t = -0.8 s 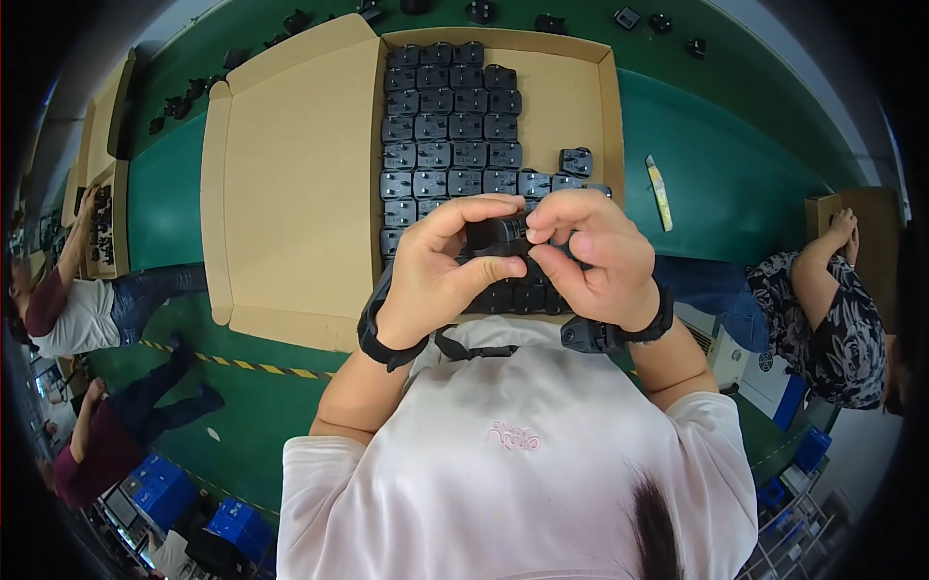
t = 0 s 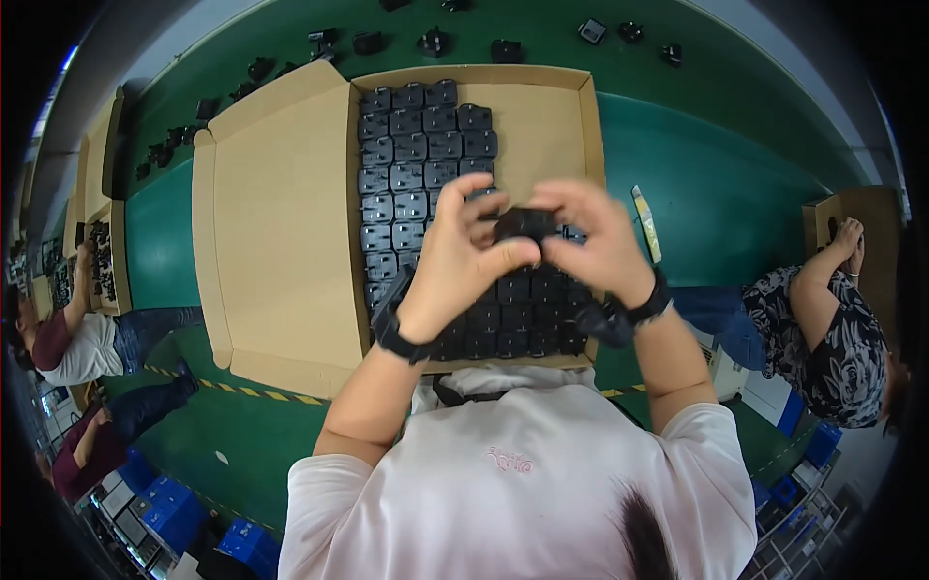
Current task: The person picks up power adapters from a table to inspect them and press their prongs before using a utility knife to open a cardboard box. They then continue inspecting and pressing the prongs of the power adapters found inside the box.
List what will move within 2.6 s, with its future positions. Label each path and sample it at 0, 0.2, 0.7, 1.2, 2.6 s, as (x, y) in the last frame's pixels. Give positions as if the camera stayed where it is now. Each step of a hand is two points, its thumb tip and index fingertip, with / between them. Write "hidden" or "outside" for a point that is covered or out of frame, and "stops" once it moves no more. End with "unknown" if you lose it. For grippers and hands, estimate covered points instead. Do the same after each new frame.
black power adapter: (525, 226) (626, 78) (623, 55) stops
black power adapter: (475, 117) (475, 117) (496, 105) (499, 274) (501, 256)
left hand: (520, 236)/(494, 191) (489, 132)/(467, 98) (541, 112)/(510, 86) (594, 342)/(564, 278) (486, 344)/(466, 292)
right hand: (546, 224)/(545, 185) (634, 83)/(637, 76) (640, 102)/(647, 79) (598, 339)/(648, 327) (486, 331)/(481, 299)

